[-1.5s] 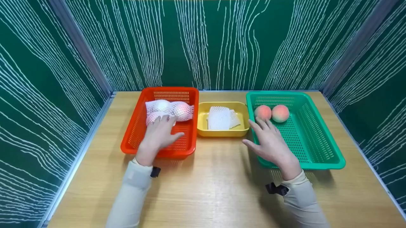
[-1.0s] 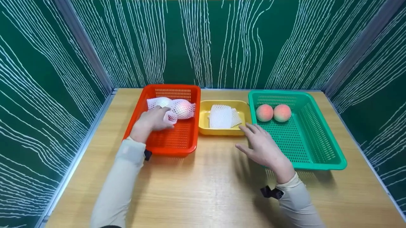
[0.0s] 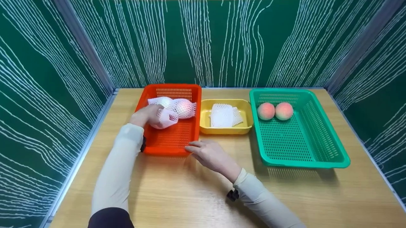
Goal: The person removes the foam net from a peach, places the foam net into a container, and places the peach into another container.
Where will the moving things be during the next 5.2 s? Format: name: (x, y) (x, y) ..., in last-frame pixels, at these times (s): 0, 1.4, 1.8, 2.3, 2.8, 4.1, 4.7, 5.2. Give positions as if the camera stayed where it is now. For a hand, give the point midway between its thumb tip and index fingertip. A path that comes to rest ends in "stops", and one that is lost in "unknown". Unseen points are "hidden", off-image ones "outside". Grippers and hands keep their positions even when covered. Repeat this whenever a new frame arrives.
pink peach: (161, 118) (163, 118) (161, 117) (166, 111) (180, 119) (224, 158) stops
white foam net: (166, 118) (168, 118) (165, 118) (170, 111) (184, 119) (229, 160) stops
left hand: (173, 116) (174, 117) (171, 115) (177, 111) (188, 119) (230, 158) (230, 160) (234, 159)
right hand: (196, 150) (195, 151) (196, 151) (212, 156) (234, 162) (253, 169) stops

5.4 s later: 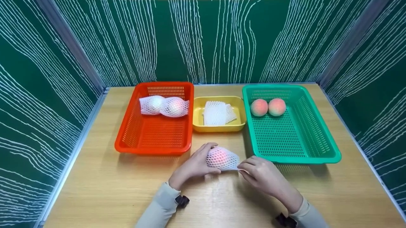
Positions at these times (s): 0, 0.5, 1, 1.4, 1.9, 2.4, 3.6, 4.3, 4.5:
pink peach: (218, 158) (218, 158) (218, 158) (218, 158) (218, 158) (218, 161) (222, 171) (235, 170) (238, 170)
white foam net: (223, 159) (222, 159) (222, 159) (220, 158) (221, 159) (221, 161) (225, 172) (233, 171) (233, 170)
left hand: (227, 157) (222, 158) (220, 156) (223, 155) (228, 157) (228, 160) (231, 169) (228, 167) (226, 168)
right hand: (247, 169) (248, 172) (250, 166) (244, 161) (241, 160) (240, 162) (236, 174) (247, 173) (250, 173)

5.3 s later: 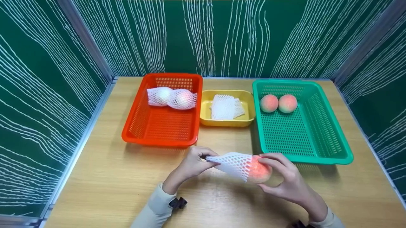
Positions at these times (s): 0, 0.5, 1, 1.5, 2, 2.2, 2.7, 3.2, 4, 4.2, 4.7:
pink peach: (258, 169) (264, 167) (271, 160) (271, 159) (271, 155) (272, 153) (280, 155) (282, 152) (283, 149) (287, 145) (295, 131)
white foam net: (233, 165) (231, 159) (233, 143) (232, 124) (231, 107) (232, 102) (228, 96) (228, 103) (229, 103) (231, 103) (230, 106)
left hand: (228, 159) (227, 156) (228, 144) (228, 127) (233, 112) (237, 108) (238, 101) (244, 111) (246, 114) (248, 114) (260, 128)
right hand: (265, 171) (272, 168) (282, 161) (281, 160) (280, 156) (282, 155) (289, 156) (290, 153) (292, 151) (296, 146) (302, 131)

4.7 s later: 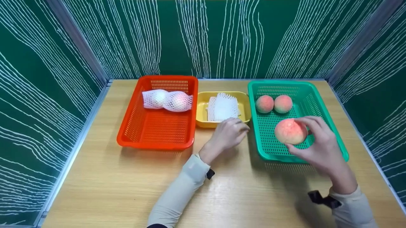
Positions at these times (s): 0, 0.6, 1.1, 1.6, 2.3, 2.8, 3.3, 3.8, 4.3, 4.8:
pink peach: (291, 132) (284, 109) (275, 110) (270, 113) (265, 117) stops
left hand: (256, 129) (277, 160) (275, 158) (275, 158) (276, 157) (276, 157) (276, 157) (276, 157) (276, 157) (268, 155)
right hand: (298, 132) (292, 109) (282, 110) (277, 112) (272, 115) (272, 116) (271, 117) (271, 117) (277, 112) (277, 116)

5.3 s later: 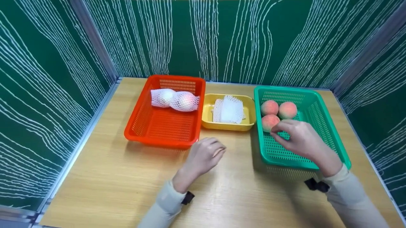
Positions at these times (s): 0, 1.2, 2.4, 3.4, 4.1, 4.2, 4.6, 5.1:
left hand: (234, 148) (192, 117) (198, 93) (201, 101) (199, 100) (198, 100) (198, 94) (201, 99)
right hand: (279, 133) (239, 146) (200, 142) (200, 144) (200, 144) (200, 145) (202, 146) (216, 144)

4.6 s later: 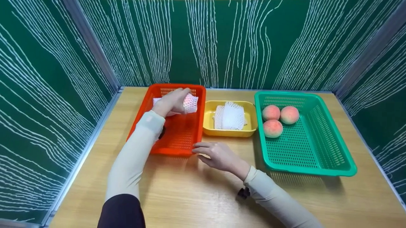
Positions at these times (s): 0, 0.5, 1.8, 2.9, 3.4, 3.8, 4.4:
peach in white foam net: (187, 103) (190, 106) (225, 159) (228, 161) (229, 163) stops
left hand: (198, 102) (201, 106) (235, 157) (240, 157) (237, 160) (233, 160) (231, 164)
right hand: (203, 154) (217, 151) (239, 164) (234, 160) (239, 162) (242, 164) (243, 165)

